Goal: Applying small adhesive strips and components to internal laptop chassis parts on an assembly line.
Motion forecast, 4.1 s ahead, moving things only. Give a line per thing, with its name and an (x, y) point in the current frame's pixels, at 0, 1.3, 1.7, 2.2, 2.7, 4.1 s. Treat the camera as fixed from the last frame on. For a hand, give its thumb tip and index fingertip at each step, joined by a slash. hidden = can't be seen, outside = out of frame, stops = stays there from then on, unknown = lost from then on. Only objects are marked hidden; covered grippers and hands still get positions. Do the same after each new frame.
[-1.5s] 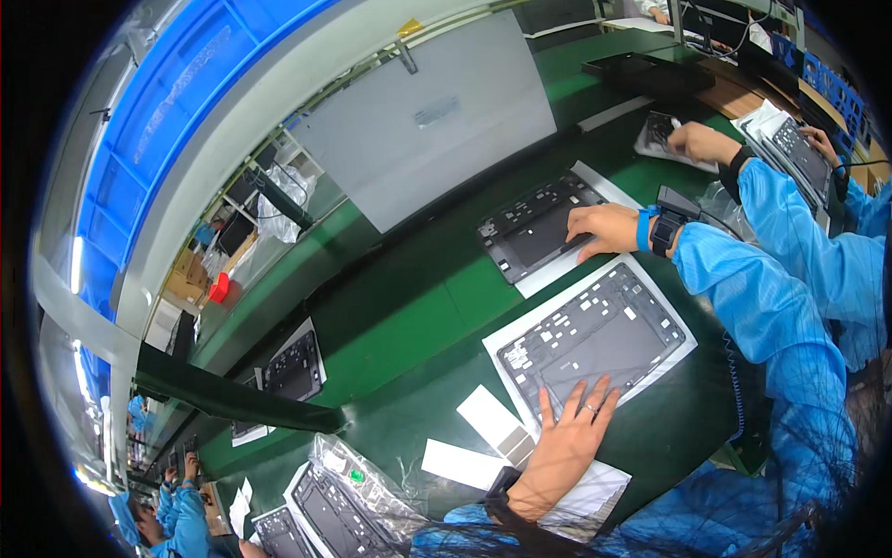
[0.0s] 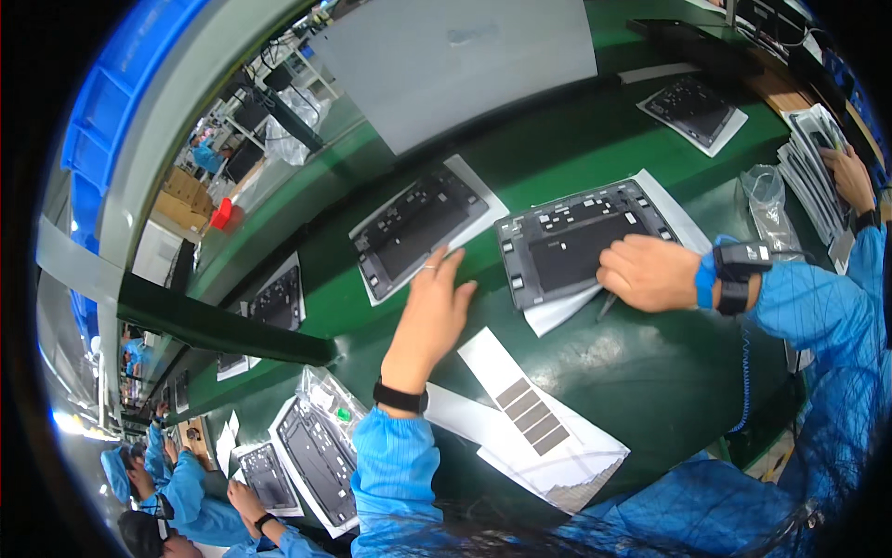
dark chassis panel on white liner: (415, 230) (385, 251) stops
dark chassis panel on white liner: (585, 244) (600, 292) stops
black tweezers: (608, 304) (623, 469) (632, 444) (631, 436) (678, 360) (583, 248)
left hand: (470, 288)/(458, 249) (569, 459)/(582, 381) (574, 443)/(583, 381) (568, 433)/(583, 380) (582, 457)/(588, 386) (596, 338)/(562, 290)
right hand: (621, 286)/(612, 275) (601, 488)/(612, 469) (610, 459)/(623, 444) (607, 450)/(621, 439) (654, 365)/(661, 363) (562, 246)/(572, 253)

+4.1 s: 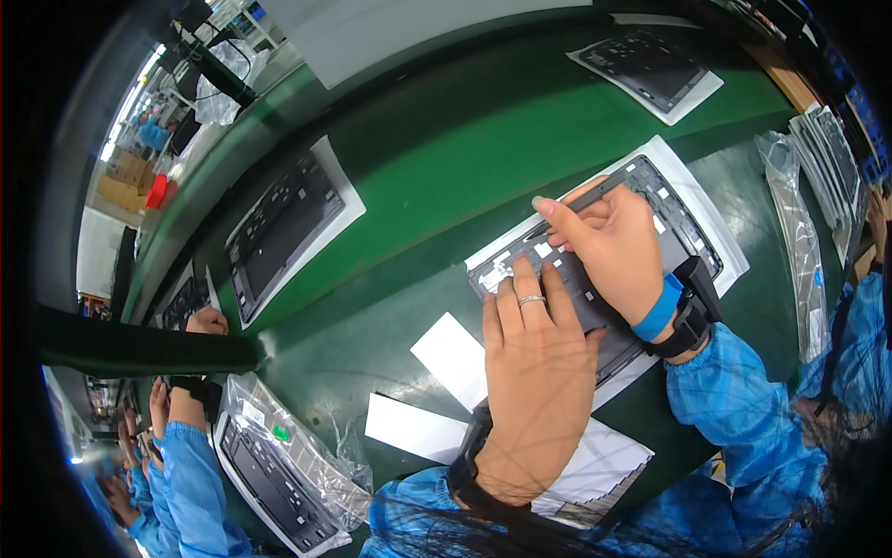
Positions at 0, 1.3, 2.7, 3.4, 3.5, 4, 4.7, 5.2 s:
black tweezers: (574, 206) (521, 329) (586, 262) (696, 182) (699, 183) (699, 183) (699, 183) (744, 148)
left hand: (590, 330)/(546, 266) (476, 365)/(432, 262) (461, 366)/(422, 255) (673, 305)/(657, 228) (673, 304)/(657, 228) (671, 308)/(654, 229) (681, 288)/(668, 208) (696, 270)/(670, 202)
right hand: (545, 204)/(556, 213) (512, 361)/(510, 338) (563, 302)/(562, 279) (674, 181)/(679, 181) (677, 183)/(682, 183) (678, 184)/(686, 183) (679, 184)/(686, 184) (734, 139)/(723, 132)

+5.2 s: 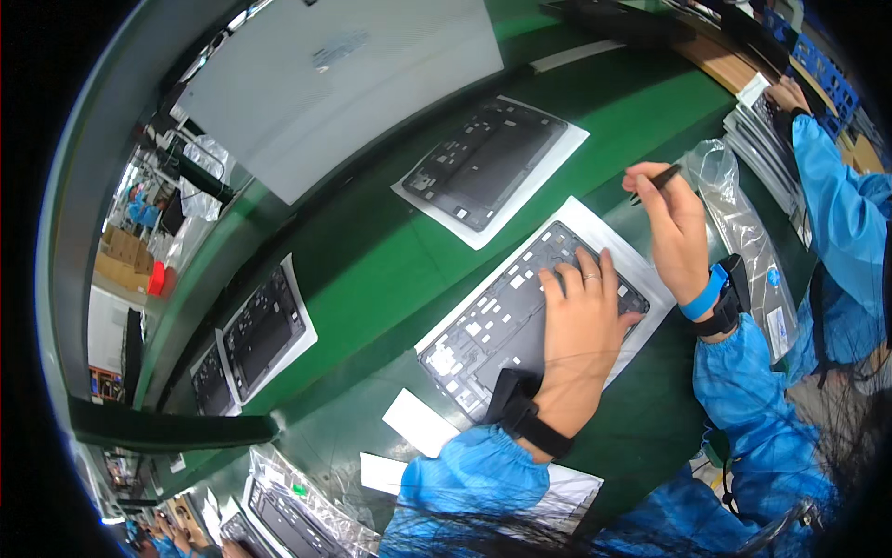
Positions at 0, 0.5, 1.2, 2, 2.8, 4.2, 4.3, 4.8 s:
dark chassis panel on white liner: (527, 321) (527, 321) (526, 331) (399, 247) (335, 295) stops
dark chassis panel on white liner: (484, 162) (481, 155) (472, 156) (568, 296) (548, 310) stops
black tweezers: (656, 183) hidden hidden (531, 419) (615, 473) (505, 274) stops
left hand: (633, 306)/(596, 252) (618, 394)/(607, 347) (578, 392)/(589, 345) (452, 300)/(440, 266) (551, 466)/(565, 399) (558, 377)/(491, 336) (557, 376)/(490, 336) (561, 382)/(495, 335)
right hand: (643, 179)/(634, 173) (449, 233)/(462, 213) (459, 224)/(460, 206) (551, 414)/(555, 402) (603, 493)/(602, 477) (487, 277)/(492, 276) stops

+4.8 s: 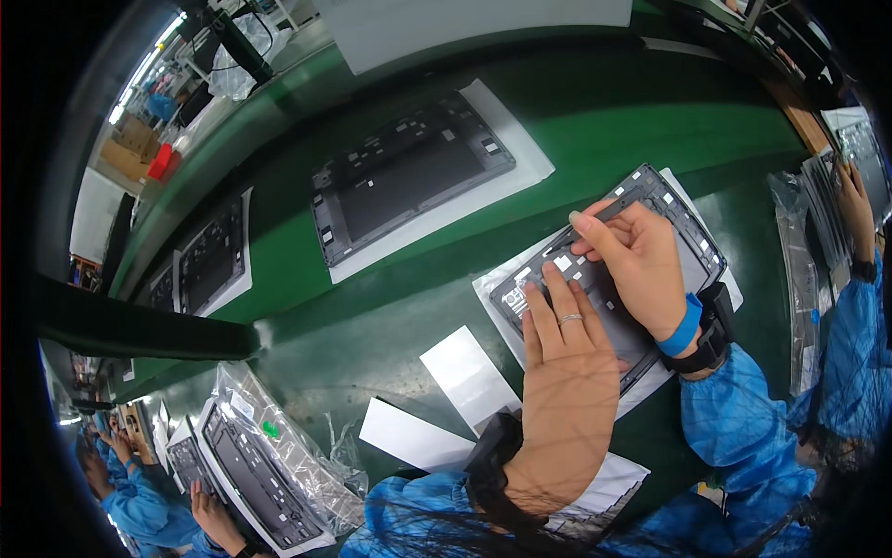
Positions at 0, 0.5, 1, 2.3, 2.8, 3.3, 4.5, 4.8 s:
dark chassis panel on white liner: (608, 276) (608, 276) (608, 276) (608, 276) (591, 274) (589, 285) (605, 279) (605, 279)
black tweezers: (596, 219) (596, 221) (640, 252) (659, 251) (719, 200) (707, 204) stops
left hand: (619, 359)/(568, 287) (614, 360)/(570, 273) (561, 335)/(537, 257) (477, 368)/(457, 258) (668, 372)/(670, 288) (679, 348)/(677, 276) unknown
right hand: (579, 220)/(579, 222) (578, 221)/(579, 222) (635, 262)/(625, 238) (651, 250)/(644, 242) (708, 191)/(703, 191) (692, 197)/(688, 200) stops

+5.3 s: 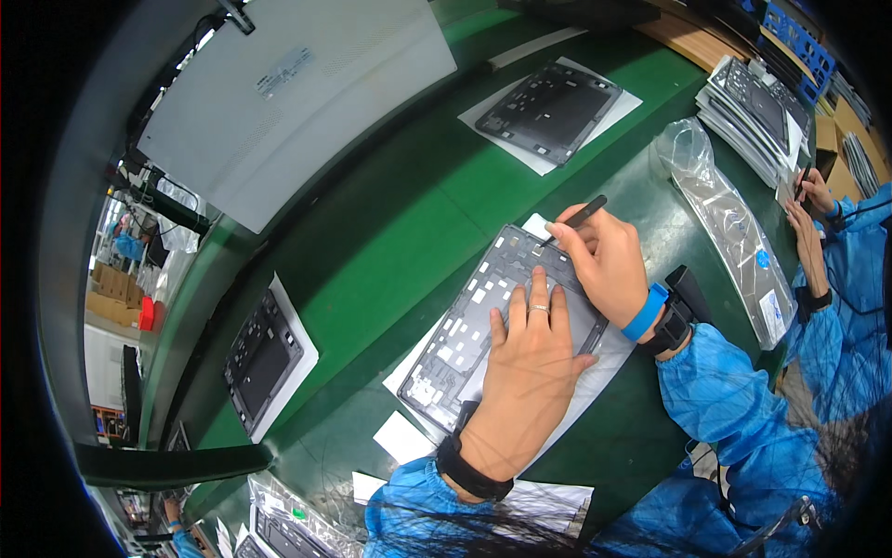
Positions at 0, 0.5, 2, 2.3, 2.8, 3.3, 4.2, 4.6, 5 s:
dark chassis panel on white liner: (499, 332) (499, 332) (523, 349) (466, 324) (357, 284) (319, 319) stops
dark chassis panel on white liner: (549, 112) (549, 112) (523, 121) (515, 127) (524, 115) (511, 308) (512, 330) stops
black tweezers: (574, 220) (574, 220) hidden hidden hidden (482, 420) (576, 497) stops
left hand: (588, 357)/(555, 290) (576, 318)/(551, 277) (594, 406)/(580, 361) (532, 370)/(532, 327) (393, 308)/(395, 288) (428, 372)/(415, 331) (509, 512)/(471, 425) (510, 511)/(475, 423) (506, 505)/(477, 422)
right hand: (556, 228)/(564, 223) (557, 227)/(563, 223) (501, 159)/(505, 149) (493, 180)/(500, 175) (525, 160)/(532, 146) (505, 421)/(508, 405) (567, 517)/(564, 501) (569, 522)/(571, 508) (570, 520)/(575, 508)

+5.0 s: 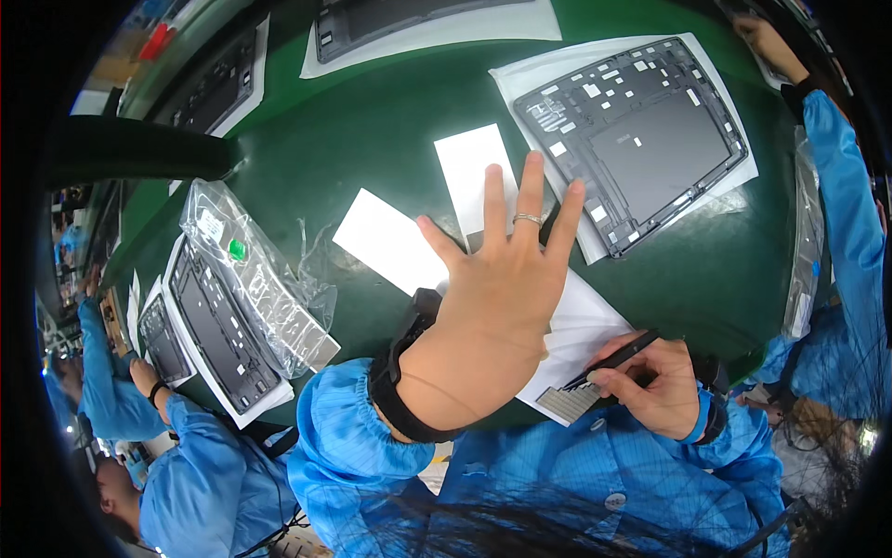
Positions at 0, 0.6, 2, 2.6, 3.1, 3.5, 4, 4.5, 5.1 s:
black tweezers: (613, 359) (714, 225) (621, 59) (618, 57) (617, 58) (693, 73) (532, 160) (515, 159) (553, 158)
left hand: (528, 324)/(573, 194) (536, 339)/(569, 194) (629, 212)/(604, 118) (624, 200)/(594, 114) (626, 186)/(591, 97) (578, 137)/(570, 78) (484, 185)/(476, 64) (472, 165)/(472, 64) (477, 183)/(469, 65)
right hand: (595, 375)/(602, 363) (691, 236)/(690, 222) (605, 57)/(606, 58) (603, 55)/(603, 55) (602, 58)/(601, 57) (676, 69)/(669, 52) (525, 191)/(531, 177) (514, 196)/(521, 180) (537, 198)/(533, 178)

